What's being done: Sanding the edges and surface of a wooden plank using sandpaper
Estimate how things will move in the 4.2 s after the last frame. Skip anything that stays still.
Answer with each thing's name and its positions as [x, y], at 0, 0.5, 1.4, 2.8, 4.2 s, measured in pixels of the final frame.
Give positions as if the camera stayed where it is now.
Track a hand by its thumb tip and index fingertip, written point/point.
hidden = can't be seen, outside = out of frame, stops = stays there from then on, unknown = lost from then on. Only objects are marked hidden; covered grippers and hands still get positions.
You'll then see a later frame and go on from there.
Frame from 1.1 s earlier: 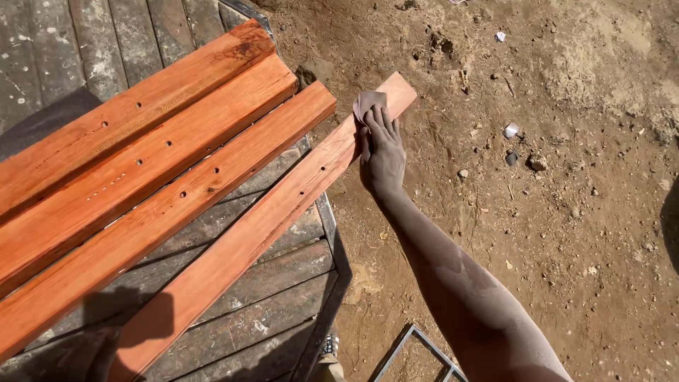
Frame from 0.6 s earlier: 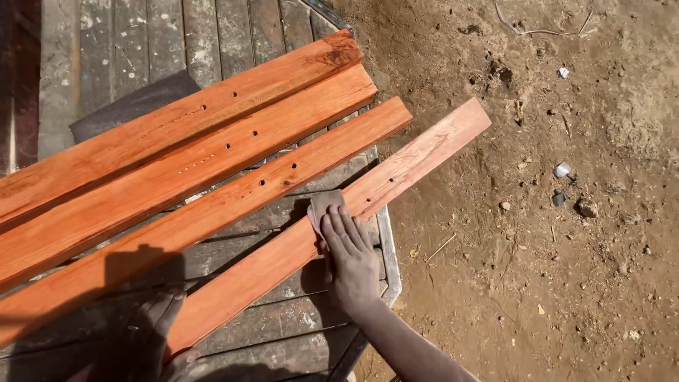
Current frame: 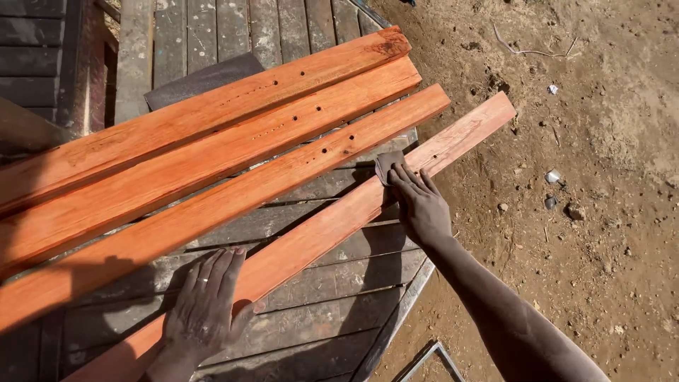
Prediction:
long reddish wooden plank: [228, 295] [233, 285] outside outside outside
small folded sandpaper piece: [389, 167] [353, 173] [257, 269] outside outside
left hand: [260, 300]/[240, 249] [265, 300]/[242, 247] outside outside outside
right hand: [400, 211]/[385, 174] [365, 221]/[355, 181] [244, 301]/[248, 273] outside outside

